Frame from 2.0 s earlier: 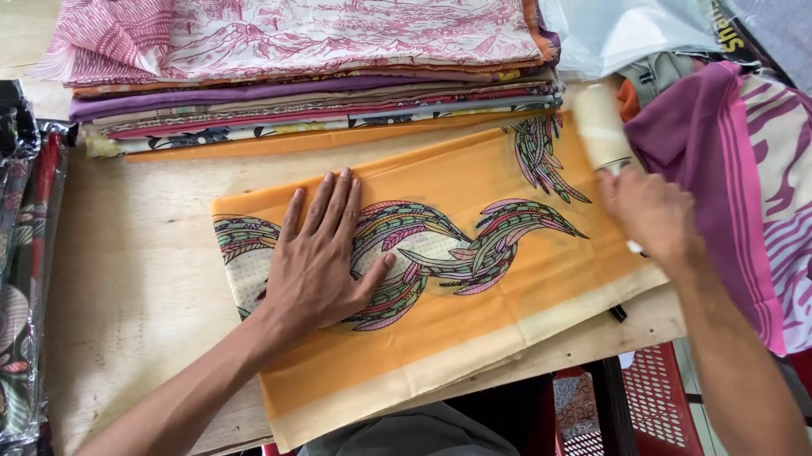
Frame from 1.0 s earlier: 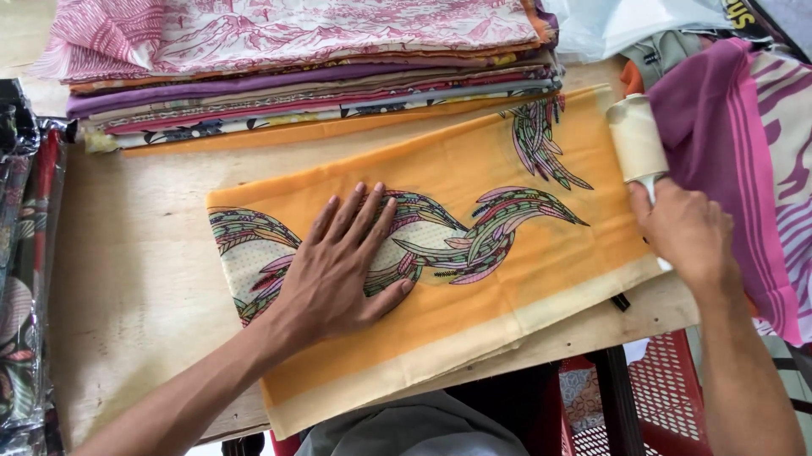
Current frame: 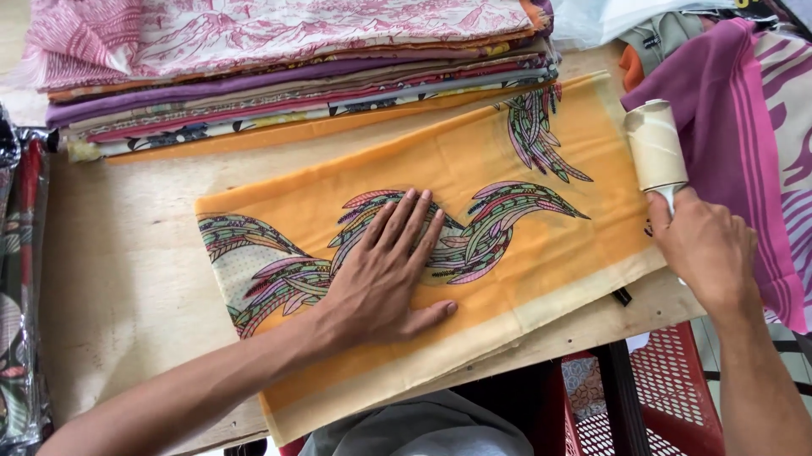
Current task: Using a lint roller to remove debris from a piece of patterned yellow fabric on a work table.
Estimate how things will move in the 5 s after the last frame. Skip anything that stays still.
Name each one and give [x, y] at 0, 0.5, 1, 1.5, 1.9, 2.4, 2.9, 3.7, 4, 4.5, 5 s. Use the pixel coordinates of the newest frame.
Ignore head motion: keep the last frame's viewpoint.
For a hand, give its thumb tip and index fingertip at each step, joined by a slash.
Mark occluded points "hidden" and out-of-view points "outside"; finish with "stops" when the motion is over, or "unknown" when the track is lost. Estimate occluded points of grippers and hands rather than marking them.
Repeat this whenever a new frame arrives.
lint roller with white handle: [658, 160] [539, 258] [635, 212] [572, 270] [679, 229] [510, 314] [727, 228] [655, 223] [711, 200] [507, 240] [633, 147]
left hand: [459, 306]/[443, 210] [468, 326]/[468, 229] [467, 340]/[461, 242] [471, 353]/[454, 235] [469, 357]/[452, 237] [474, 358]/[447, 229] [469, 361]/[444, 230] [473, 358]/[444, 228] [472, 356]/[453, 236] [452, 285]/[423, 189] [449, 275]/[419, 184]
right hand: [653, 195]/[679, 220] [549, 301]/[577, 311] [627, 257]/[650, 282] [577, 316]/[611, 328] [667, 267]/[692, 306] [527, 359]/[548, 334] [708, 264]/[726, 310] [645, 262]/[675, 286] [693, 238]/[717, 274] [517, 282]/[556, 285] [622, 191]/[655, 216]

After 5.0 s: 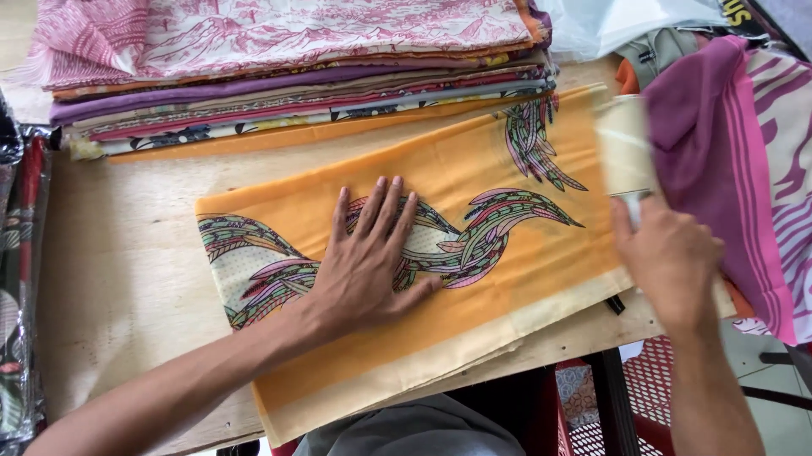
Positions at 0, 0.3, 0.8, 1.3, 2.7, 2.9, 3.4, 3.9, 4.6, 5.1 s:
lint roller with white handle: [627, 160] [450, 229] [622, 113] [483, 218] [589, 150] [499, 207] [461, 231] [565, 168] [497, 235] [583, 193]
left hand: [444, 282]/[416, 191] [428, 254]/[389, 165] [429, 257]/[385, 166] [429, 260]/[393, 172] [432, 275]/[402, 184] [432, 275]/[403, 185] [432, 275]/[415, 192] [433, 276]/[415, 190] [440, 287]/[413, 196] [438, 291]/[419, 206]
right hand: [615, 202]/[648, 227] [473, 268]/[493, 256] [616, 149]/[647, 165] [491, 259]/[527, 271] [581, 190]/[609, 218] [506, 253]/[531, 249] [471, 280]/[494, 287] [569, 212]/[595, 231] [510, 282]/[539, 289] [583, 240]/[609, 258]

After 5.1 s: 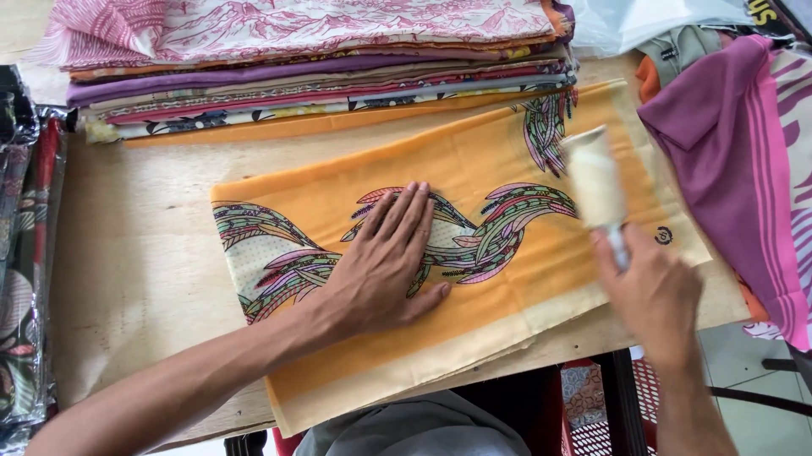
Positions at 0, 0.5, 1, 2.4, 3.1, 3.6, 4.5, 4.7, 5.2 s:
lint roller with white handle: [599, 191] [584, 221] [508, 285] [669, 236] [600, 264] [620, 234] [284, 260] [283, 256] [318, 404]
left hand: [452, 287]/[435, 200] [460, 297]/[443, 205] [466, 323]/[452, 225] [469, 361]/[463, 234] [470, 367]/[463, 234] [464, 302]/[466, 223] [305, 169]/[262, 162] [310, 177]/[265, 157] [309, 175]/[267, 157]
right hand: [598, 239]/[624, 258] [584, 268]/[613, 285] [528, 337]/[551, 332] [661, 274]/[680, 304] [600, 315]/[624, 336] [616, 285]/[641, 306] [336, 265]/[336, 244] [327, 257]/[337, 242] [360, 384]/[370, 369]

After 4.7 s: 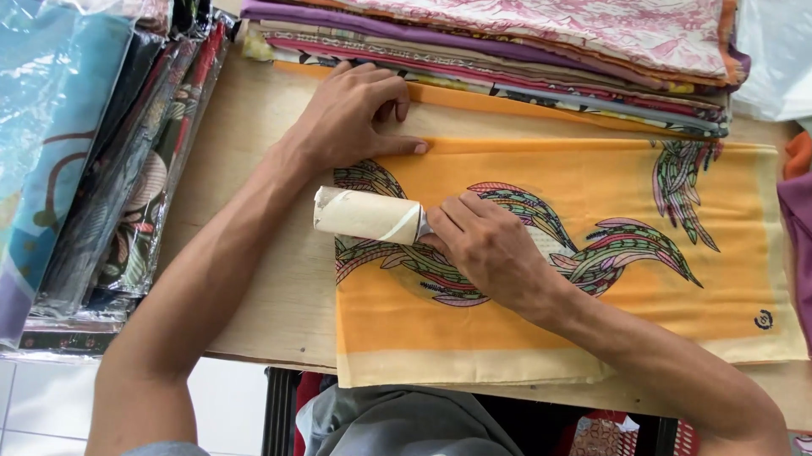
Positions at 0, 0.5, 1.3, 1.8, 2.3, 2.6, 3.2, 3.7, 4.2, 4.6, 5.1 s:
lint roller with white handle: [381, 218] [376, 369] [372, 337] [366, 282] [369, 333] [374, 389] [403, 295] [385, 360] [373, 273] [379, 389] [378, 184]
left hand: [426, 151]/[392, 119] [427, 148]/[394, 119] [429, 147]/[398, 118] [426, 147]/[397, 117] [426, 148]/[399, 119] [427, 147]/[399, 118] [439, 153]/[400, 118] [434, 136]/[401, 117] [420, 124]/[392, 114] [420, 126]/[393, 115] [410, 101]/[383, 100]
right hand: [421, 233]/[436, 222] [421, 364]/[433, 353] [441, 335]/[427, 327] [428, 289]/[434, 285] [434, 330]/[428, 323] [425, 394]/[435, 376] [459, 298]/[456, 290] [433, 367]/[447, 355] [422, 285]/[430, 274] [436, 378]/[429, 363] [422, 213]/[442, 205]

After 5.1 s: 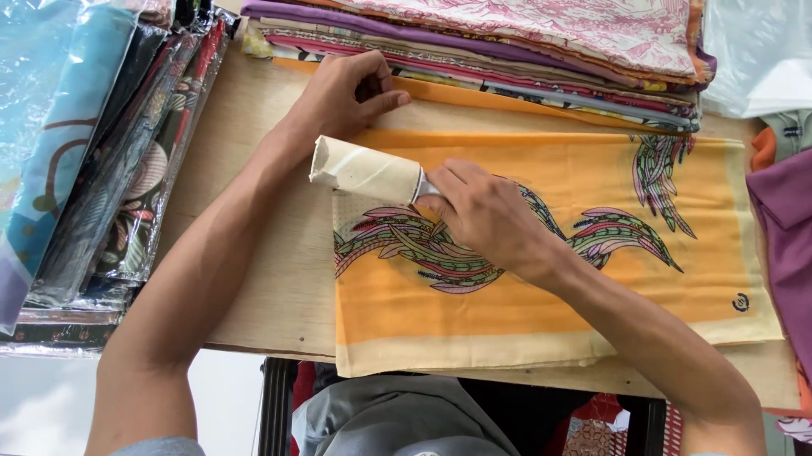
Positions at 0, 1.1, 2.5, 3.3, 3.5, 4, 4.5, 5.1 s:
lint roller with white handle: [379, 174] [375, 350] [407, 325] [582, 297] [659, 298] [781, 313] [553, 307] [703, 281]
left hand: [408, 97]/[382, 95] [418, 137]/[390, 102] [428, 334]/[387, 236] [436, 333]/[436, 250] [434, 334]/[434, 251] [434, 335]/[435, 255] [581, 331]/[594, 242] [566, 334]/[595, 272]
right hand: [421, 201]/[441, 194] [427, 345]/[430, 335] [413, 378]/[443, 384] [568, 347]/[599, 366] [638, 340]/[666, 366] [759, 350]/[778, 384] [553, 355]/[580, 366] [687, 325]/[715, 347]

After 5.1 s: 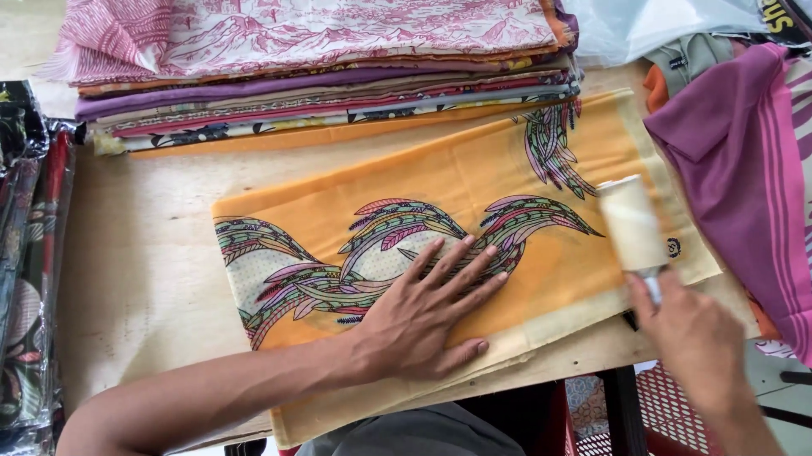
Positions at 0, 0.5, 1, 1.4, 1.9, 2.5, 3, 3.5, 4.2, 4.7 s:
lint roller with white handle: [636, 237] [584, 231] [604, 197] [582, 180] [593, 136] [503, 226] [645, 139] [535, 175] [460, 177] [492, 164]
left hand: [491, 346]/[507, 273] [482, 304]/[472, 221] [473, 299]/[443, 204] [462, 267]/[431, 185] [445, 255]/[408, 169] [451, 277]/[432, 186] [449, 276]/[433, 187] [447, 261]/[416, 172] [384, 256]/[348, 192] [338, 261]/[298, 201]
right hand: [629, 286]/[664, 299] [584, 286]/[614, 295] [604, 244]/[638, 259] [583, 227]/[613, 237] [597, 177]/[627, 192] [521, 274]/[545, 275] [633, 182]/[662, 207] [546, 220]/[571, 219] [469, 236]/[494, 239] [493, 212]/[526, 223]

